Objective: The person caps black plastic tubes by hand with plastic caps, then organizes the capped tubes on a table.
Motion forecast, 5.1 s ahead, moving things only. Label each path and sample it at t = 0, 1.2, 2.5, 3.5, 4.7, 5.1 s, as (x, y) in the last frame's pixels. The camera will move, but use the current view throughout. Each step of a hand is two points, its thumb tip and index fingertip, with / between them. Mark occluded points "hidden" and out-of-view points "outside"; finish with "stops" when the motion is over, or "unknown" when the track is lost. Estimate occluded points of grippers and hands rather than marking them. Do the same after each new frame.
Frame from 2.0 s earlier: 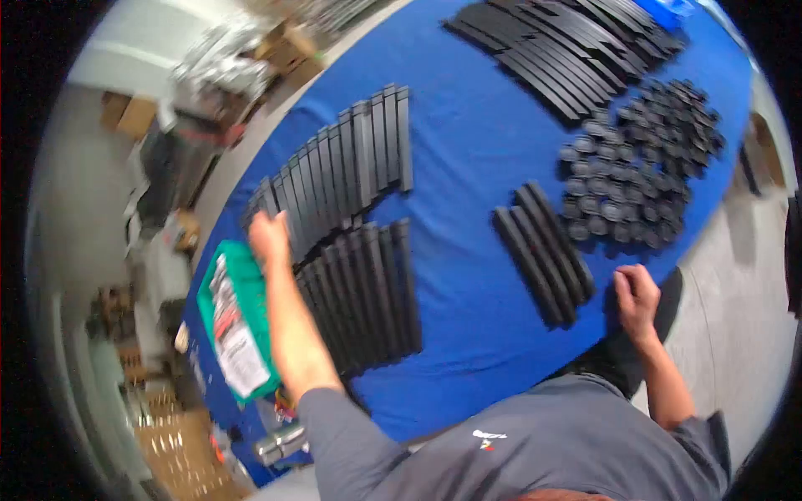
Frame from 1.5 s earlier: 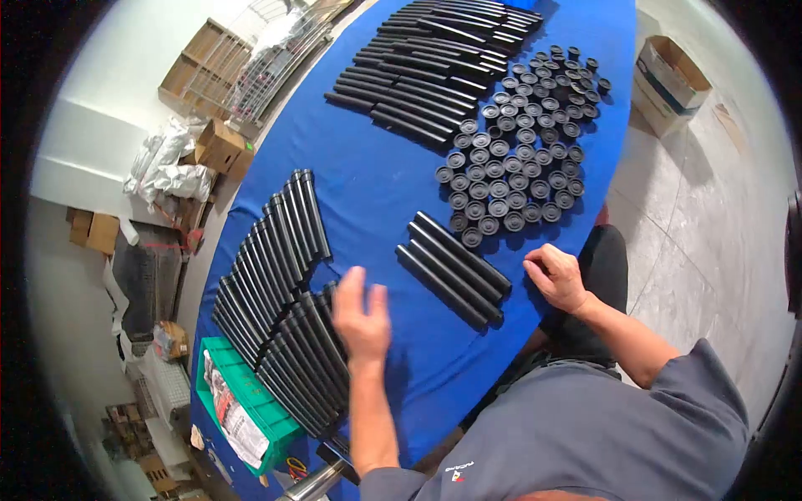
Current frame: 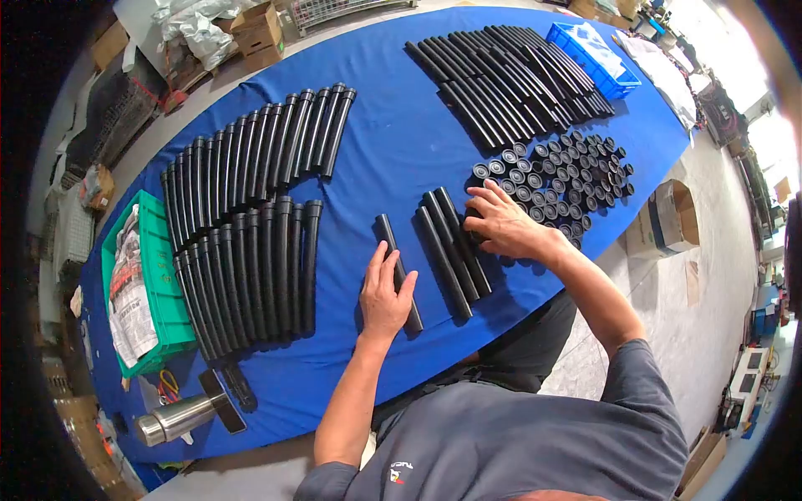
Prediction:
black plastic tube: (400, 272) (400, 273) (401, 273) (401, 273) (442, 357) (456, 357)
left hand: (413, 273)/(395, 252) (413, 274)/(399, 253) (231, 400)/(222, 395) (223, 398)/(211, 400) (457, 362)/(441, 338) (467, 390)/(458, 383)
right hand: (485, 245)/(467, 224) (526, 290)/(534, 268) (440, 356)/(440, 353) (541, 289)/(557, 270) (492, 377)/(495, 347) (498, 379)/(505, 353)

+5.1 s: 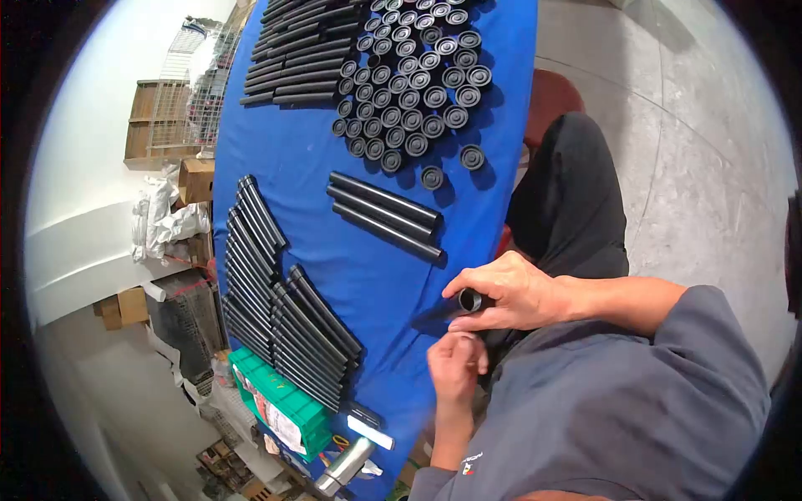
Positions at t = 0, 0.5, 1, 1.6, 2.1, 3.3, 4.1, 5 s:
black plastic tube: (449, 308) (449, 321) (467, 327) (406, 334) (412, 323) (412, 325) (423, 320) (480, 315)
round black plastic cap: (471, 158) (471, 158) (471, 158) (471, 158) (474, 237) (446, 295) (464, 291) (519, 273)
left hand: (466, 343)/(471, 330) (449, 331)/(441, 312) (466, 342)/(450, 315) (414, 343)/(403, 321) (417, 334)/(398, 314) (416, 324)/(400, 314) (429, 319)/(418, 306) (484, 324)/(468, 298)
right hand: (456, 332)/(452, 296) (487, 339)/(470, 306) (473, 344)/(464, 322) (469, 262)/(460, 218) (478, 258)/(463, 225) (455, 309)/(430, 290) (465, 306)/(447, 285) (514, 305)/(491, 277)

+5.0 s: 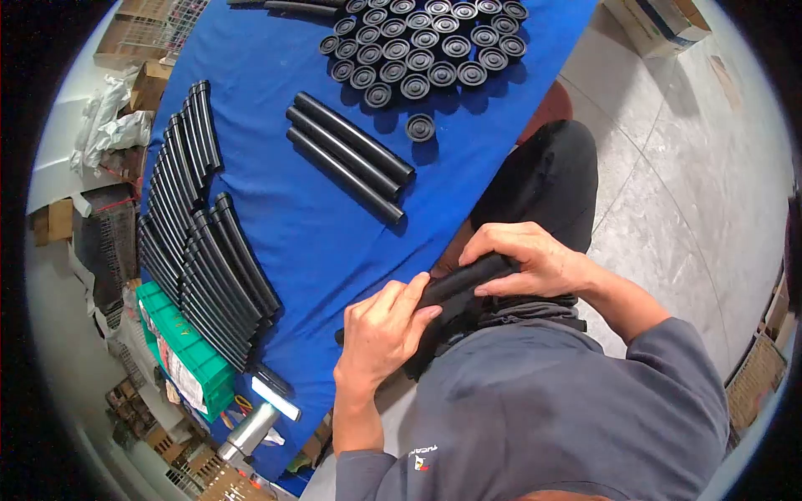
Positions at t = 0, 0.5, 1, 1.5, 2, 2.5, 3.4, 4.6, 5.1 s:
black plastic tube: (429, 297) (432, 308) (426, 313) (425, 312) (432, 318) (429, 315) (452, 293) (436, 296) (456, 271)
round black plastic cap: (500, 263) (502, 274) (488, 274) (498, 279) (499, 291) (495, 283) (443, 206) (421, 217) (460, 206)
left hand: (438, 309)/(427, 276) (443, 318)/(433, 289) (435, 320)/(425, 296) (440, 320)/(427, 293) (444, 327)/(434, 299) (439, 324)/(429, 298) (427, 283)/(472, 262) (427, 300)/(445, 285) (459, 293)/(451, 272)
right hand: (483, 296)/(466, 259) (481, 305)/(467, 270) (470, 305)/(457, 274) (481, 309)/(469, 281) (484, 315)/(474, 290) (479, 309)/(466, 283) (457, 220)/(426, 186) (471, 217)/(435, 166) (456, 225)/(434, 184)

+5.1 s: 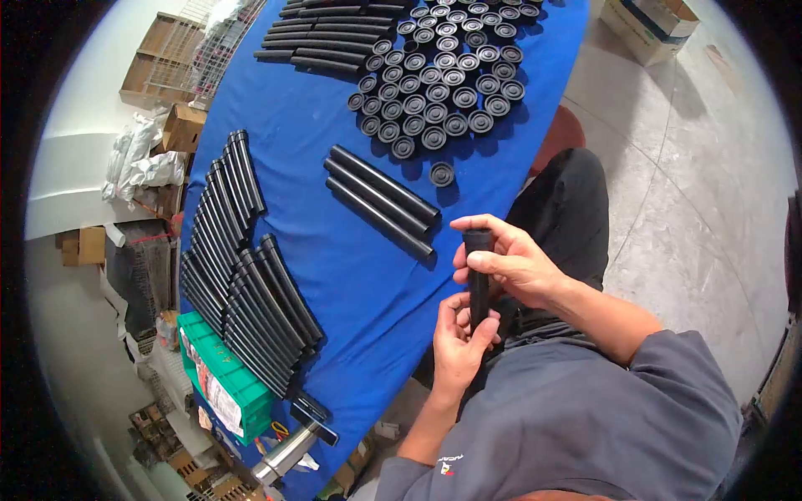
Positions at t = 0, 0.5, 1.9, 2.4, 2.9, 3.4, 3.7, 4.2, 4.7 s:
black plastic tube: (479, 296) (489, 318) (467, 324) (463, 351) (455, 362) (457, 351) (442, 327) (432, 319) (433, 324)
round black plastic cap: (477, 239) (482, 250) (499, 276) (492, 293) (492, 298) (498, 285) (495, 280) (494, 293) (494, 299)
left hand: (482, 315)/(476, 298) (495, 351)/(502, 315) (470, 349)/(455, 316) (464, 370)/(476, 333) (457, 372)/(481, 344) (471, 363)/(470, 329) (450, 338)/(433, 318) (446, 323)/(427, 304) (452, 327)/(436, 310)
right hand: (474, 255)/(455, 223) (479, 273)/(458, 238) (482, 306)/(483, 280) (477, 325)/(476, 302) (475, 332)/(474, 302) (475, 302)/(482, 288) (476, 298)/(479, 281) (475, 309)/(474, 290) (472, 315)/(469, 295)

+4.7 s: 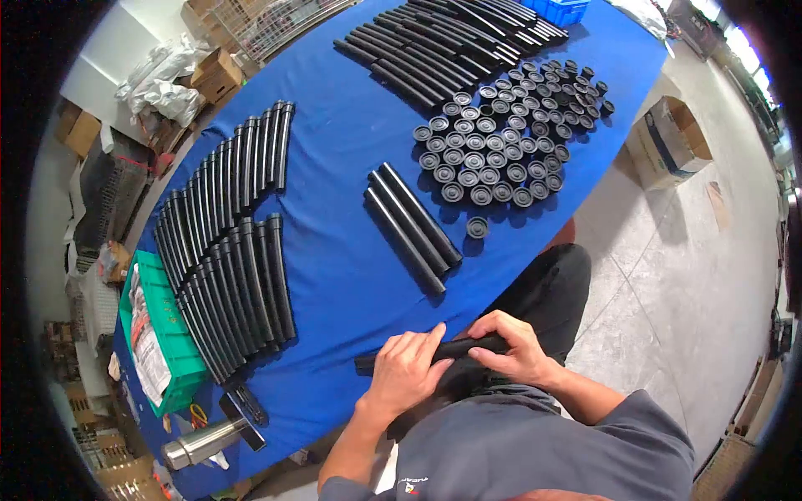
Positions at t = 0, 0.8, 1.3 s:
left hand: (446, 361)/(440, 342) (434, 362)/(430, 339) (427, 359)/(418, 342)

